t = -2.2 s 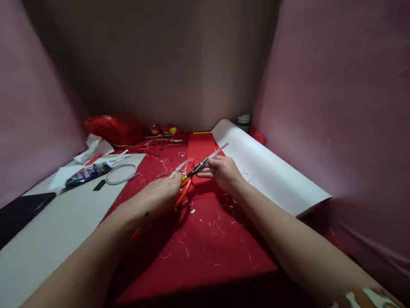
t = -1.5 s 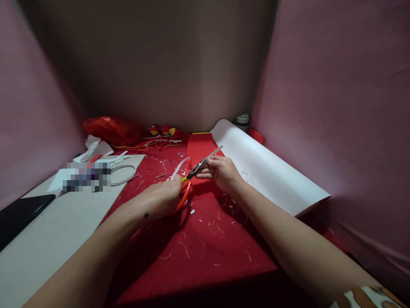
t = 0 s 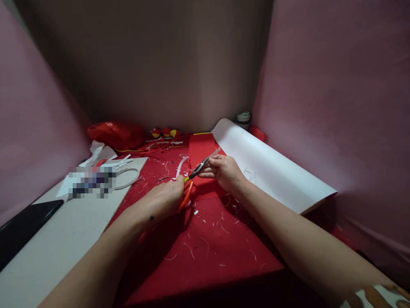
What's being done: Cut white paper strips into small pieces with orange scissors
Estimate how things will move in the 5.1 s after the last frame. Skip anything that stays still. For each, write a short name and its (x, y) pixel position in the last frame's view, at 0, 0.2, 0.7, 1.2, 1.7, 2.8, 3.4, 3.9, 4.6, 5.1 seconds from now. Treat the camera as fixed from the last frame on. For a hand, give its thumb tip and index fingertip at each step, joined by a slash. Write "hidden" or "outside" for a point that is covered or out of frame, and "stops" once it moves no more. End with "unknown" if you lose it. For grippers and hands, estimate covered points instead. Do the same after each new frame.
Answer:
orange-handled scissors: (190, 180) (190, 180) (190, 180) (190, 179) (188, 169) (172, 155) (168, 155) (166, 155) (160, 156) (159, 157)
left hand: (190, 199)/(184, 190) (190, 199)/(184, 191) (188, 199)/(184, 192) (190, 201)/(184, 194) (183, 186)/(180, 182) (182, 175)/(174, 168) (177, 175)/(170, 168) (182, 173)/(174, 166) (173, 174)/(163, 167) (171, 173)/(162, 168)
right hand: (209, 162)/(208, 162) (208, 161)/(208, 161) (205, 164)/(206, 164) (204, 166)/(206, 164) (205, 166)/(206, 164) (217, 151)/(220, 151) (219, 149)/(220, 150) (203, 160)/(202, 162) (213, 155)/(216, 155) (216, 154)/(220, 153)

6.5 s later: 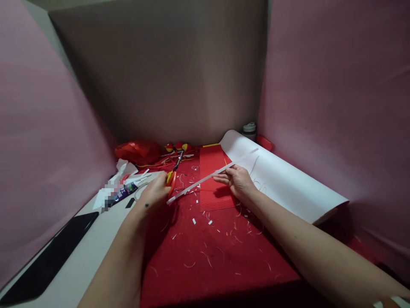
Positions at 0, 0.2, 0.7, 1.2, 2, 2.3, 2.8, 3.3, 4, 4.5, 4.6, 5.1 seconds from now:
orange-handled scissors: (174, 172) (183, 170) (201, 186) (203, 188) (203, 189) (204, 188) (203, 189) (203, 190) (204, 190) (204, 189) (203, 186) (197, 170)
white paper strip: (205, 179) (213, 176) (223, 167) (223, 168) (220, 172) (221, 171) (218, 172) (219, 171) (219, 172) (219, 173) (219, 173) (222, 168)
left hand: (174, 187)/(170, 184) (182, 187)/(181, 186) (200, 200)/(196, 198) (199, 200)/(195, 196) (200, 204)/(197, 201) (198, 202)/(197, 200) (197, 202)/(196, 200) unknown
right hand: (225, 170)/(228, 167) (222, 172)/(224, 169) (218, 173)/(221, 171) (217, 175)/(220, 173) (216, 178)/(219, 173) (216, 179)/(218, 174) (219, 174)/(222, 172) (218, 177)/(219, 175) (220, 175)/(221, 173) (218, 177)/(219, 174) (219, 177)/(220, 174) (220, 173)/(221, 172)

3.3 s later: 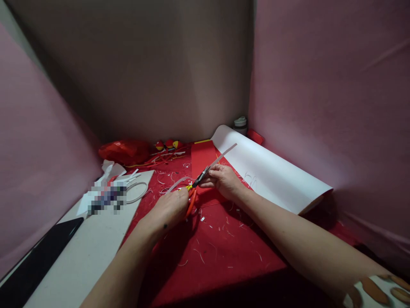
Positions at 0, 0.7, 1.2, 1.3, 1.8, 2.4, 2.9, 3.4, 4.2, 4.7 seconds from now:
orange-handled scissors: (194, 188) (194, 188) (195, 187) (194, 184) (186, 168) (175, 169) (166, 168) (165, 168) (148, 161) (145, 159)
right hand: (208, 174)/(209, 172) (210, 171)/(211, 169) (208, 174)/(209, 171) (209, 173)/(210, 171) (209, 170)/(210, 169) (205, 173)/(206, 173) (210, 168)/(210, 168) (211, 168)/(212, 168) (219, 163)/(222, 162) (218, 162)/(220, 162)

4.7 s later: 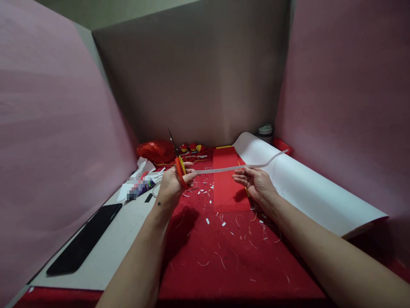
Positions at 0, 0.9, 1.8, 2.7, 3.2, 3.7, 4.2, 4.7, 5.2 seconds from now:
orange-handled scissors: (178, 159) (203, 174) (213, 177) (216, 191) stops
white paper strip: (240, 168) (239, 178) (236, 168) (242, 166) stops
left hand: (200, 173)/(194, 166) (224, 183)/(213, 178) (219, 192)/(217, 193) (214, 205)/(210, 205) (213, 203)/(209, 203) (211, 205)/(208, 204) (211, 201)/(208, 202) (210, 202)/(208, 200) (213, 204)/(210, 204)
right hand: (243, 168)/(245, 169) (224, 185)/(224, 185) (226, 182)/(227, 182) (232, 179)/(235, 178) stops

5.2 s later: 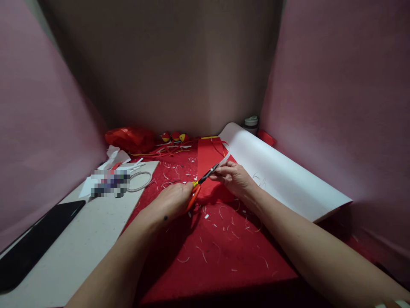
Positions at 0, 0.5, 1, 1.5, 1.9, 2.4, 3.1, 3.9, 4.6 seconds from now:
orange-handled scissors: (199, 184) (200, 182) (187, 166) (186, 167) (187, 168) (185, 167) (165, 156) (178, 167) (185, 169)
white paper strip: (226, 158) (226, 158) (223, 158) (220, 163) (220, 162) (221, 164) (229, 167) (212, 162) (211, 168)
left hand: (195, 197)/(192, 197) (198, 201)/(195, 201) (206, 179)/(202, 179) (207, 179)/(202, 175) (206, 180)/(201, 175) (204, 179)/(199, 174) (186, 170)/(185, 162) (194, 183)/(192, 189) (199, 183)/(194, 193)
right hand: (217, 171)/(221, 169) (215, 172)/(219, 170) (214, 171)/(214, 172) (208, 179)/(209, 178) (206, 180)/(206, 180) (203, 181)/(204, 182) (230, 147)/(225, 148) (238, 140)/(235, 139) (222, 159)/(222, 156)

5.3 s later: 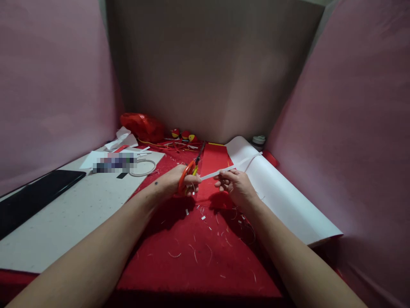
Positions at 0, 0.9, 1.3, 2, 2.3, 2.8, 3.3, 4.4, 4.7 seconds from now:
orange-handled scissors: (193, 166) (190, 165) (195, 166) (203, 183) (201, 185) stops
white paper strip: (223, 171) (226, 170) (229, 168) (229, 169) (231, 169) (230, 168) (230, 168) (233, 166) (234, 167)
left hand: (202, 181)/(198, 189) (200, 180)/(197, 184) (203, 182)/(199, 189) (198, 195)/(193, 200) (197, 196)/(191, 199) (200, 195)/(193, 196) (196, 198)/(192, 195) (198, 197)/(189, 198) (195, 197)/(190, 197)

